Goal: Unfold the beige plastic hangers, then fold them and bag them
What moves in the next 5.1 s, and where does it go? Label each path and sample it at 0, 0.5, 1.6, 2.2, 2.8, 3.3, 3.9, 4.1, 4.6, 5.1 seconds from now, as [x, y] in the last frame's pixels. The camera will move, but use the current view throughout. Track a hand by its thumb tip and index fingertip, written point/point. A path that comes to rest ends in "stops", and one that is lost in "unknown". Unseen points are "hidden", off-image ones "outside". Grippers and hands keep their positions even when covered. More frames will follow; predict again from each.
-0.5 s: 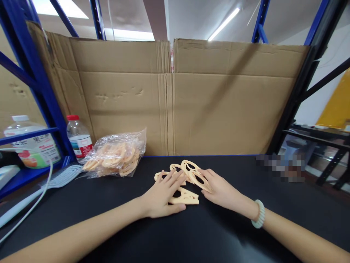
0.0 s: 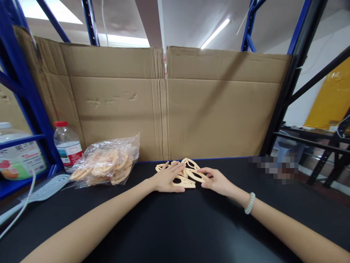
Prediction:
beige folding hanger: [198, 175] [208, 161] [206, 165] [201, 171] [179, 200] [183, 198] [178, 196] [176, 191] [172, 187] [171, 186]
beige folding hanger: [183, 183] [180, 181] [183, 166] [177, 171] stops
beige folding hanger: [164, 168] [177, 172] [165, 161] stops
beige folding hanger: [178, 166] [186, 169] hidden [185, 165] stops
beige folding hanger: [190, 164] [196, 167] [190, 160] [186, 160] stops
left hand: [184, 191]/[187, 166] [190, 173]/[202, 166] [189, 170]/[190, 160] [175, 175]/[182, 167] [173, 199]/[176, 185] [175, 209]/[183, 201] [172, 193]/[178, 186] [170, 188]/[171, 175] [169, 186]/[167, 174] [168, 186]/[169, 179]
right hand: [203, 185]/[197, 172] [210, 170]/[207, 162] [208, 173]/[206, 162] [206, 180]/[200, 169] [191, 199]/[184, 195] [191, 199]/[189, 190] [189, 204]/[190, 193] [189, 199]/[192, 191] [192, 190]/[194, 189] [196, 184]/[198, 185]

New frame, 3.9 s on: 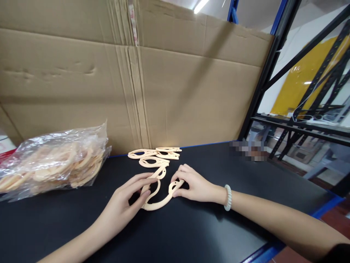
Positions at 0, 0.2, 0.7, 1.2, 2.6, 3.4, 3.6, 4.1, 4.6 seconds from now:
beige folding hanger: [157, 191] [155, 187] [151, 183] [150, 182] [159, 195] [148, 223] [148, 226] [140, 212] [139, 197]
small beige hanger end piece: hidden hidden hidden [166, 177] [188, 184] [184, 203] [186, 223] [188, 171] [188, 178]
left hand: [151, 190]/[158, 181] [148, 185]/[149, 170] [146, 184]/[143, 169] [145, 183]/[146, 174] [153, 194]/[162, 189] [161, 202]/[164, 210] [161, 204]/[164, 213] [157, 189]/[161, 199] [144, 178]/[148, 170]
right hand: [172, 198]/[172, 186] [172, 193]/[174, 184] [174, 183]/[176, 182] [179, 176]/[181, 177] [172, 186]/[170, 188] [172, 198]/[166, 204] [170, 206]/[171, 210] [181, 175]/[176, 180] [191, 179]/[185, 166]

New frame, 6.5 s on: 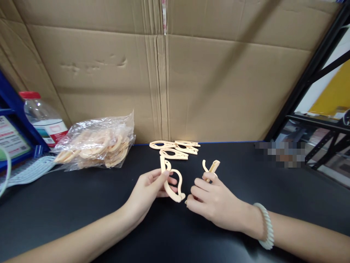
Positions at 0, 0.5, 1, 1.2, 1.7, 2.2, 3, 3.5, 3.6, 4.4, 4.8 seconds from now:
beige folding hanger: [171, 183] [168, 179] [170, 179] [172, 185] [172, 188] [168, 188] [172, 196] [171, 205] [171, 205] [156, 193] [162, 181]
curved beige hanger arm: [208, 178] [196, 180] [203, 174] [200, 168] stops
small beige hanger end piece: hidden hidden hidden hidden hidden [200, 182] [209, 210] [209, 214] [208, 214] [210, 157] [215, 172]
left hand: [174, 171]/[175, 174] [170, 167]/[171, 171] [172, 169]/[173, 171] [177, 175]/[175, 174] [175, 176]/[178, 170] [172, 176]/[178, 170] [179, 189]/[176, 191] [182, 191]/[176, 199] [182, 191]/[176, 200] [169, 167]/[165, 175] [164, 163]/[158, 169]
right hand: [193, 196]/[194, 204] [203, 192]/[198, 199] [212, 178]/[195, 177] [203, 194]/[181, 190] [197, 199]/[180, 184] [196, 176]/[191, 168] [189, 185]/[189, 201] [189, 189]/[194, 205] [189, 189]/[195, 204] [212, 158]/[205, 159] [220, 170]/[213, 176]

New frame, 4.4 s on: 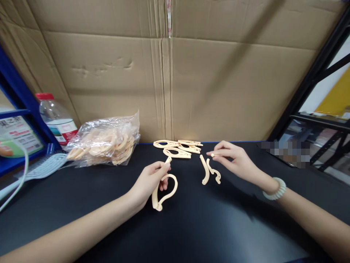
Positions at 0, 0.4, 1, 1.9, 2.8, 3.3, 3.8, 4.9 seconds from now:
beige folding hanger: [161, 188] [167, 177] [177, 188] [176, 192] [167, 179] [176, 175] [174, 171] [170, 166]
small beige hanger end piece: [213, 155] [218, 170] [218, 169] [218, 169] hidden hidden hidden [219, 168]
beige hanger hook: hidden hidden [186, 177] [201, 181] [197, 169] [192, 172] [189, 168] [189, 168]
left hand: [173, 164]/[170, 172] [169, 161]/[163, 167] [179, 169]/[173, 173] [190, 197]/[185, 206] [185, 195]/[185, 200] [176, 187]/[185, 192] [180, 193]/[187, 193] [176, 188]/[183, 188]
right hand: [216, 156]/[208, 157] [223, 169]/[216, 174] [190, 208]/[186, 198] [193, 204]/[198, 201] [196, 191]/[192, 188] [195, 184]/[191, 182] [201, 176]/[194, 177] [219, 175]/[215, 174]

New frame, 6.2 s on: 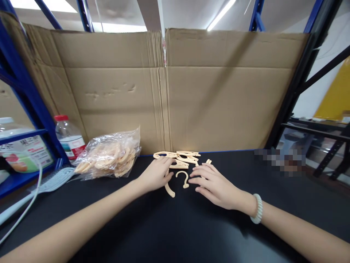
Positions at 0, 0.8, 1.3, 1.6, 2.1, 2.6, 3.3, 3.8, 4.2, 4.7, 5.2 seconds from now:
beige folding hanger: [177, 164] [185, 162] [182, 205] [179, 190] [182, 189] [174, 217] [170, 231] [170, 232] [170, 230] [167, 214] [164, 209]
small beige hanger end piece: hidden hidden hidden hidden [205, 163] [205, 180] [204, 196] [203, 203] [206, 211] [207, 156] [210, 169]
left hand: [171, 172]/[178, 163] [181, 170]/[190, 158] [184, 193]/[186, 190] [173, 175]/[175, 175] [182, 191]/[186, 191] [190, 201]/[191, 196] [191, 204]/[181, 222] [192, 207]/[182, 224] [193, 208]/[183, 225] [188, 196]/[191, 211] [179, 184]/[186, 189]
right hand: [197, 189]/[189, 185] [203, 170]/[200, 167] [191, 190]/[196, 198] [198, 177]/[200, 185] [197, 178]/[201, 179] [194, 194]/[198, 192] [194, 199]/[194, 209] [198, 202]/[194, 216] [198, 207]/[194, 218] [207, 171]/[208, 178] [213, 167]/[220, 177]

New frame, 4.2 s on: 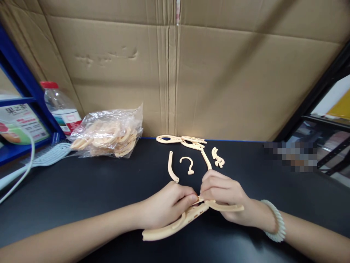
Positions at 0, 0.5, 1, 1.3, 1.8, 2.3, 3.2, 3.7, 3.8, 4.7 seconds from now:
beige folding hanger: [176, 221] [172, 203] [168, 198] [177, 201] [176, 192] [185, 184] [177, 178] [177, 179] [178, 179] [181, 181]
small beige hanger end piece: [224, 207] [223, 142] [217, 157] [210, 153] stops
curved beige hanger arm: hidden hidden hidden hidden [208, 188] [213, 180] [204, 170] [202, 164] stops
left hand: [200, 197]/[189, 214] [196, 185]/[197, 200] [186, 171]/[192, 176] [188, 168]/[193, 171] [167, 157]/[185, 168] [185, 169]/[185, 181] [177, 163]/[178, 176] [176, 163]/[178, 176] [176, 163]/[179, 176] [183, 168]/[185, 173]
right hand: [208, 197]/[203, 209] [220, 159]/[219, 167] [220, 155]/[227, 166] [205, 195]/[204, 189] [190, 212]/[198, 211] [197, 196]/[199, 206] [203, 177]/[199, 182] [200, 179]/[200, 176] [201, 178]/[202, 174] [199, 196]/[186, 189]

